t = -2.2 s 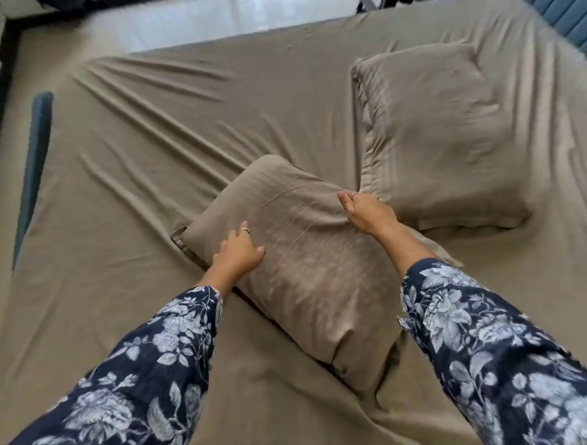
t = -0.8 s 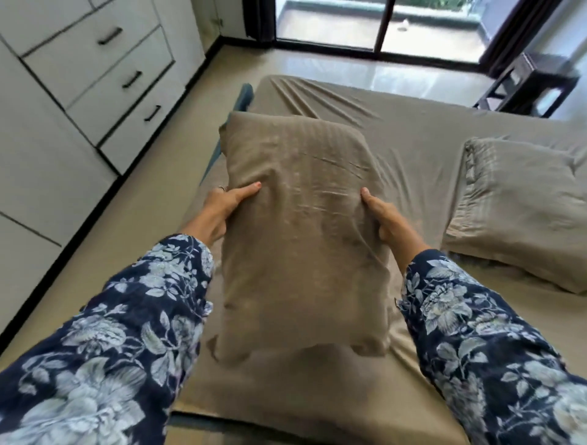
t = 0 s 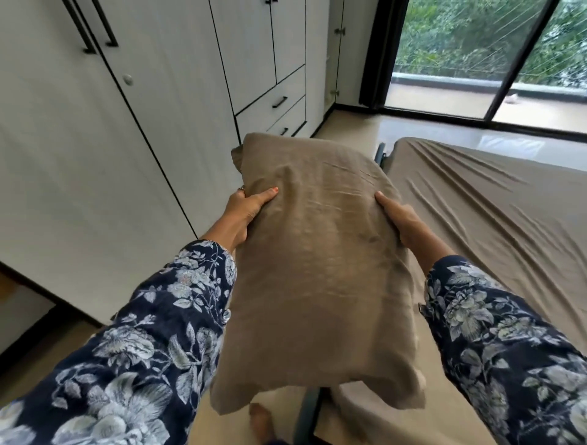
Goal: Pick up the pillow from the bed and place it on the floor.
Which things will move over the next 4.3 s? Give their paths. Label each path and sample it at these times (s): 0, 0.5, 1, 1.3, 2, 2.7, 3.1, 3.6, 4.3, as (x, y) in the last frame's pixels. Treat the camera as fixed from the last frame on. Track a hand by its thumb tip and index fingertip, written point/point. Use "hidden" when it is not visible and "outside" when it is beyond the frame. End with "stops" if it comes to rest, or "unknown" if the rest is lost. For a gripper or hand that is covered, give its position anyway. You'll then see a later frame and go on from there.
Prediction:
brown pillow: (319, 266) (274, 194) (302, 153) (336, 115) (368, 71) (417, 60) (451, 59) (526, 64) outside
left hand: (282, 184)/(262, 186) (251, 119)/(244, 121) (286, 77)/(283, 83) (322, 51)/(316, 61) (364, 17)/(360, 25) (425, 8)/(421, 15) (461, 14)/(458, 21) (543, 19)/(541, 27) outside
right hand: (375, 189)/(385, 207) (335, 148)/(349, 169) (357, 105)/(367, 129) (384, 71)/(390, 92) (409, 32)/(416, 50) (458, 19)/(465, 38) (490, 23)/(496, 40) (578, 19)/(581, 35) outside

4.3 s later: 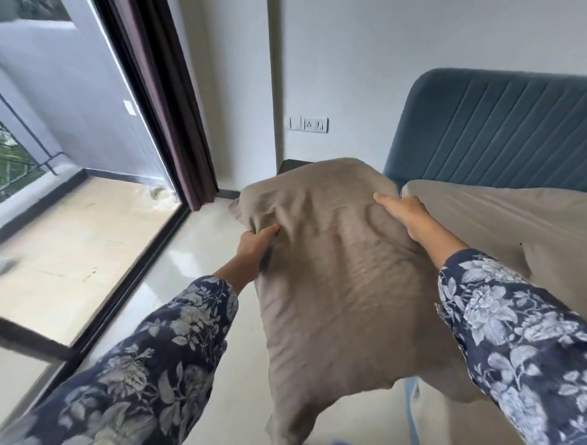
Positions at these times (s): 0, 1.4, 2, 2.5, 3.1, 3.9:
brown pillow: (344, 280) (304, 177) (309, 172) stops
brown pillow with striped hem: (559, 271) (559, 271) (559, 271) (559, 271) (559, 271) outside
left hand: (280, 223)/(266, 234) (297, 168)/(295, 180) (319, 154)/(305, 151) (423, 141)/(420, 132) (575, 199)/(583, 193) outside
right hand: (374, 190)/(397, 196) (302, 136)/(308, 135) (322, 153)/(320, 145) (440, 151)/(451, 146) outside outside

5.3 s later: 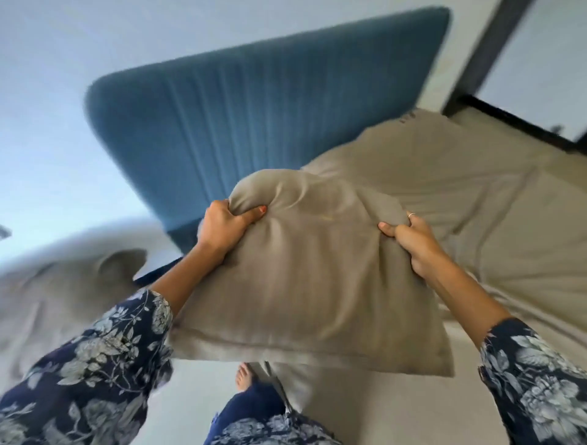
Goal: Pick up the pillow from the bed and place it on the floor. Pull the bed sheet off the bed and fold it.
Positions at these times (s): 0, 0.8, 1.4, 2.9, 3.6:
brown pillow with striped hem: (316, 275) outside (56, 325) (20, 324) (20, 324)
left hand: (265, 208)/(245, 222) outside outside (161, 245)/(162, 236) (196, 259)/(191, 255)
right hand: (379, 226)/(384, 211) outside outside (202, 228)/(210, 231) (209, 243)/(210, 246)

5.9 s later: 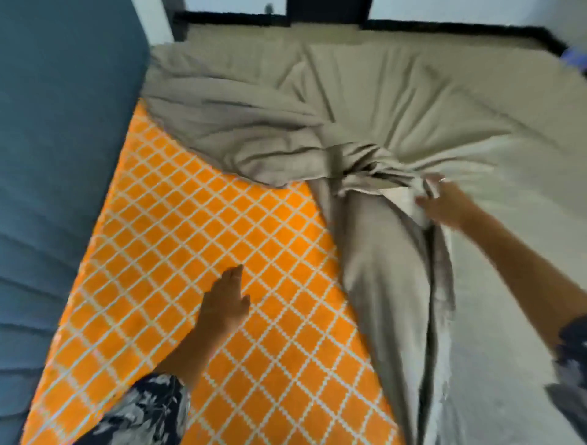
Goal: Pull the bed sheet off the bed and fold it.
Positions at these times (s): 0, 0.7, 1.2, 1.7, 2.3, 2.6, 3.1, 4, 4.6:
brown bed sheet: (394, 156) (371, 184) (371, 184) (371, 184) outside outside outside outside outside
left hand: (244, 295)/(233, 264) outside outside outside outside outside outside outside outside
right hand: (411, 196)/(424, 182) outside outside outside outside outside outside outside outside

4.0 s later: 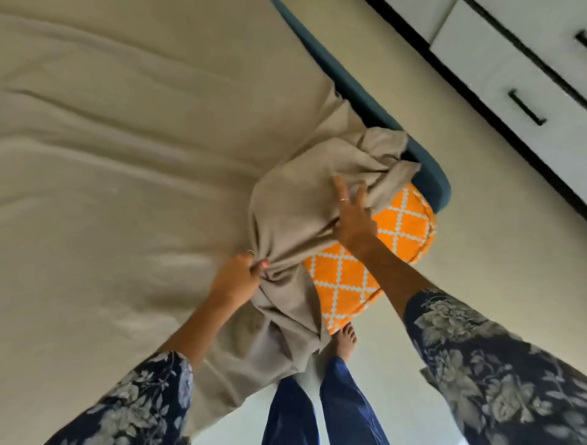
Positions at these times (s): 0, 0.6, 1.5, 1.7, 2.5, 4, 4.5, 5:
brown bed sheet: (165, 184) outside (34, 93) (34, 93) (34, 93) (34, 93) outside outside
left hand: (264, 259)/(251, 269) outside outside outside outside outside outside outside
right hand: (341, 226)/(338, 179) outside outside outside outside outside outside outside

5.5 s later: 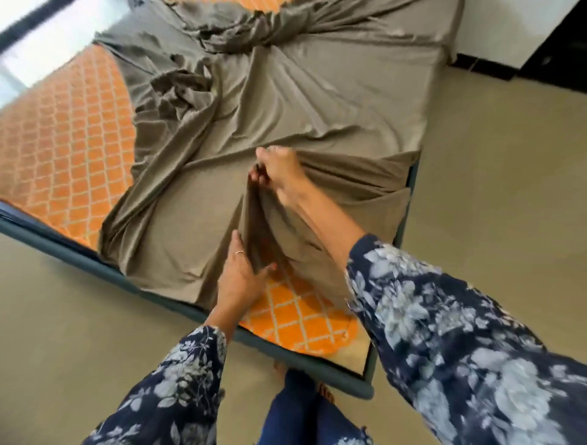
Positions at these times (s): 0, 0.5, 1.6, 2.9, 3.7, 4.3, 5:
brown bed sheet: (266, 119) (265, 143) (298, 95) (214, 86) (264, 103) stops
left hand: (280, 265)/(237, 230) (233, 281)/(209, 257) (289, 266)/(259, 250) (186, 327)/(160, 324) (454, 98)/(434, 71) (479, 27)/outside outside
right hand: (260, 161)/(261, 168) (293, 303)/(314, 280) (316, 213)/(327, 215) (228, 77)/(237, 68) (465, 78)/(449, 67) (511, 10)/(503, 1) outside

